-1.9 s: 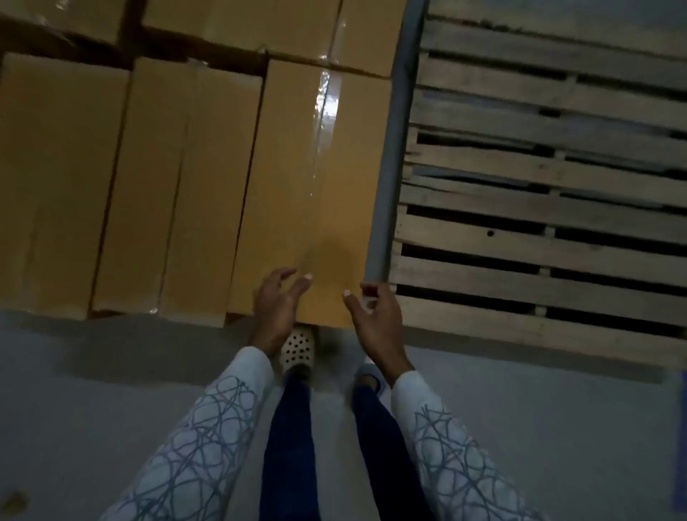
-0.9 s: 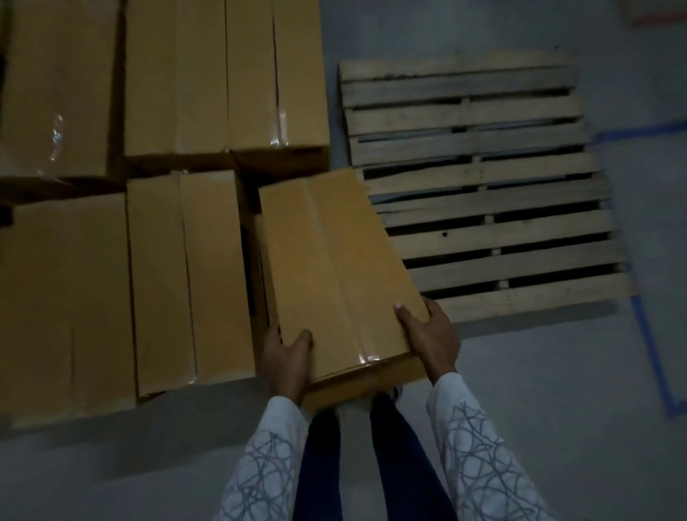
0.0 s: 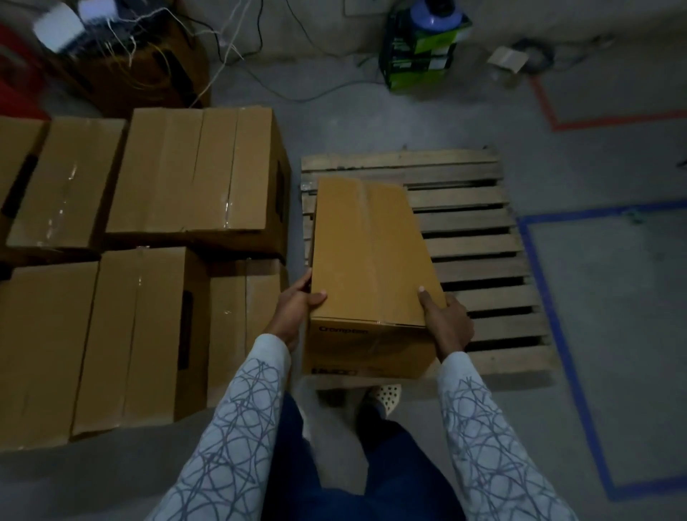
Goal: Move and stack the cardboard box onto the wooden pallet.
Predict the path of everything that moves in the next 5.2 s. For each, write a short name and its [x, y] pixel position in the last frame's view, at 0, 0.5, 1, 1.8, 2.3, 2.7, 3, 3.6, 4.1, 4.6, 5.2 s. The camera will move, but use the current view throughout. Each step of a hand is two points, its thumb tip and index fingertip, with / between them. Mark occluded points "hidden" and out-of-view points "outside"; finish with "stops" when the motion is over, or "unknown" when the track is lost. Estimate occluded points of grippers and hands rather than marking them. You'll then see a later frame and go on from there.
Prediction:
brown taped cardboard box: [370, 269] [379, 221] [341, 181] [332, 192] [331, 190] [331, 188] [331, 185] [329, 183] [334, 218] stops
left hand: [324, 298]/[313, 273] [338, 254]/[324, 232] [305, 225]/[301, 205] [307, 253]/[300, 236] [306, 248]/[298, 230] [305, 246]/[298, 229] [305, 244]/[298, 228] [307, 244]/[296, 233] [288, 295]/[283, 287] [270, 336]/[272, 328] [242, 371]/[225, 367]
right hand: [424, 285]/[433, 301] [433, 238]/[436, 250] [379, 210]/[387, 213] [354, 231]/[372, 236] [351, 225]/[371, 229] [356, 228]/[370, 228] [355, 224]/[371, 224] [352, 225]/[374, 224] [315, 274]/[324, 271] [292, 332]/[298, 329] [273, 369]/[290, 357]

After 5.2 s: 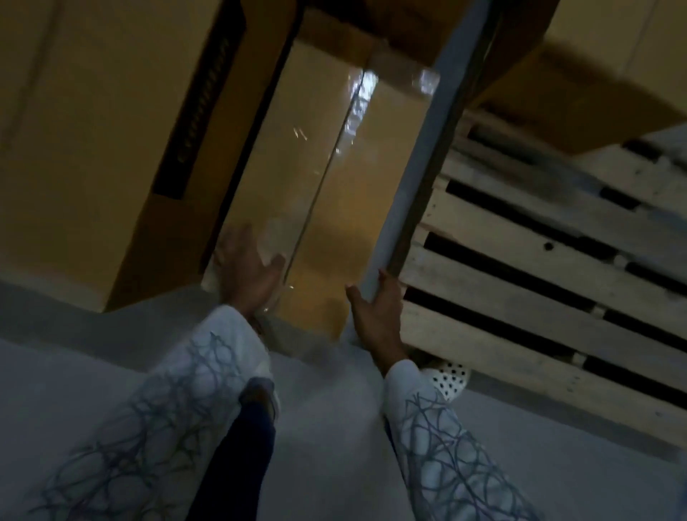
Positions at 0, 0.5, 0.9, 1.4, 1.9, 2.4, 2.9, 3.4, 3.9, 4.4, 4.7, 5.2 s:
brown cardboard box with shiny tape: [322, 188] [352, 211] [453, 306] [530, 296] [518, 296] [541, 263] [557, 249] [565, 248] [572, 224] stops
brown taped cardboard box: [97, 140] [97, 140] [97, 140] [97, 140] [97, 140] [97, 140] [97, 140] [97, 140] [97, 140] [97, 140] [106, 40] [104, 50]
left hand: [288, 256]/[253, 230] [261, 248]/[252, 199] [378, 444]/[363, 338] [448, 404]/[453, 350] [482, 314]/[461, 265] [497, 274]/[502, 228] [498, 261]/[517, 214] [509, 256]/[521, 214] [451, 295]/[412, 235] outside outside outside
right hand: [347, 282]/[379, 270] [392, 292]/[416, 283] [608, 470]/[613, 442] [599, 439]/[606, 418] [606, 336]/[606, 325] [618, 289]/[620, 283] [613, 267]/[611, 266] [600, 268]/[598, 268] [469, 302]/[518, 248] [26, 159]/[108, 107] [63, 170]/[129, 130] [79, 125]/[177, 121]

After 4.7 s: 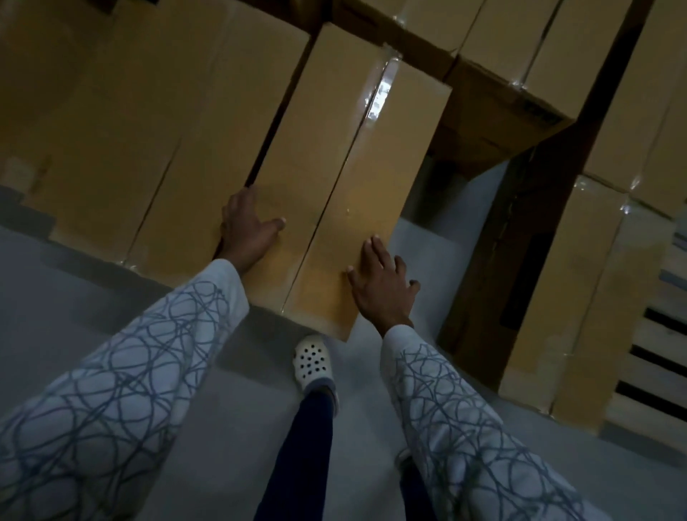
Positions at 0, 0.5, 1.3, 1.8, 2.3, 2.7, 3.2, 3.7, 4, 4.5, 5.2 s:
brown taped cardboard box: [338, 183] [340, 190] [602, 415] outside outside outside [678, 165] [684, 154] outside outside outside
left hand: [284, 222]/[257, 190] [297, 238]/[286, 196] outside outside outside outside outside outside/[672, 237] outside/[670, 235] outside/[670, 233] outside/[669, 231]
right hand: [350, 265]/[370, 240] [382, 251]/[407, 241] outside outside outside outside outside outside outside outside outside

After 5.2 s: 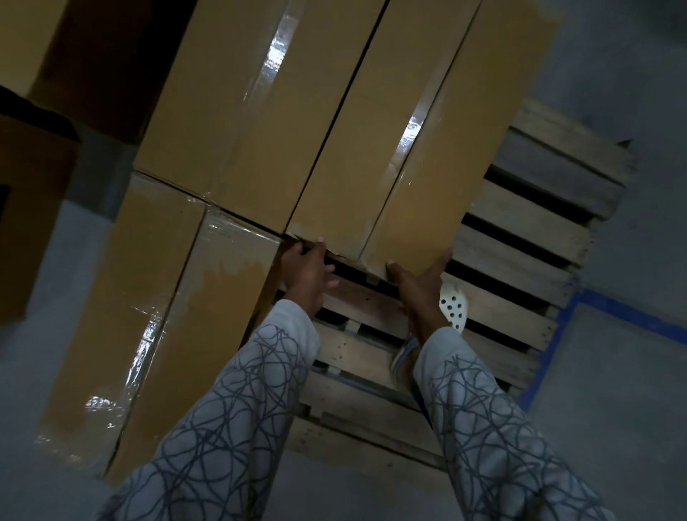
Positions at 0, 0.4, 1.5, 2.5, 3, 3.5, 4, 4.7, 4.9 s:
brown taped cardboard box: [411, 131] [415, 128] [413, 129] [410, 128] [416, 151] stops
left hand: [320, 240]/[306, 246] [337, 213]/[320, 201] [327, 176]/[309, 147] [328, 176]/[314, 149] [332, 290]/[314, 242] outside unknown
right hand: [387, 259]/[451, 248] [389, 260]/[451, 248] [407, 217]/[472, 202] [398, 227]/[472, 202] [377, 295]/[416, 261] unknown

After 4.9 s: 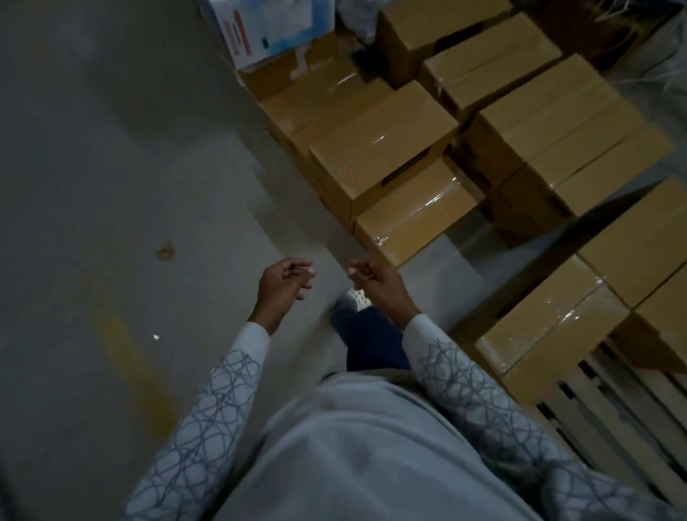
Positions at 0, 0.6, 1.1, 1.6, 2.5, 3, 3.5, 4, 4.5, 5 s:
brown cardboard box with center seam: [383, 145] [383, 145] [389, 146] [372, 150] [275, 307] [418, 442] outside outside outside [613, 415]
left hand: [309, 275]/[312, 269] [327, 105]/[330, 105] [355, 133]/[350, 118] [350, 116]/[352, 110] [256, 330]/[301, 318] [453, 487]/[511, 464] outside outside outside [593, 419]/[592, 404]
right hand: [352, 274]/[350, 268] [374, 122]/[373, 123] [380, 160]/[399, 171] [376, 147]/[389, 179] [207, 280]/[227, 293] [351, 451]/[339, 444] outside outside outside [640, 451]/[646, 465]

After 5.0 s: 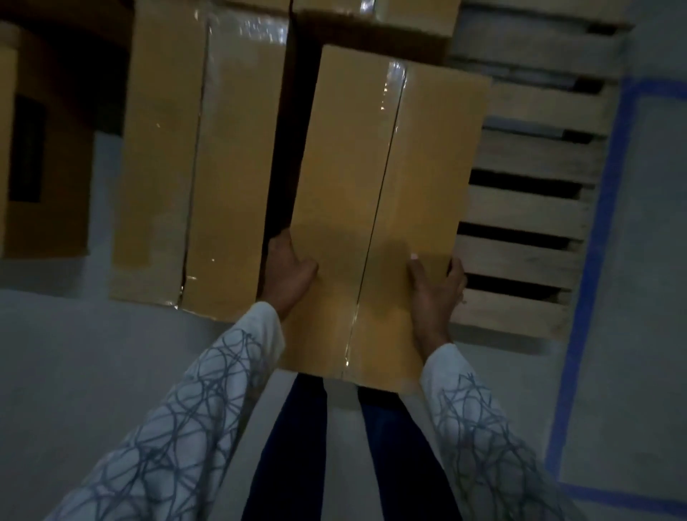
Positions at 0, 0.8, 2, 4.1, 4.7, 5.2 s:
brown cardboard box with center seam: [378, 215] [358, 215] [341, 180] [345, 173] [342, 190] [345, 175]
left hand: [312, 266]/[311, 238] [296, 208]/[288, 178] [230, 297]/[234, 262] [262, 319]/[260, 330] [285, 197]/[264, 156] [284, 204]/[267, 161]
right hand: [412, 252]/[452, 252] [399, 222]/[439, 221] [349, 308]/[409, 283] [355, 307]/[413, 288] [379, 182]/[438, 165] [323, 252]/[347, 194]

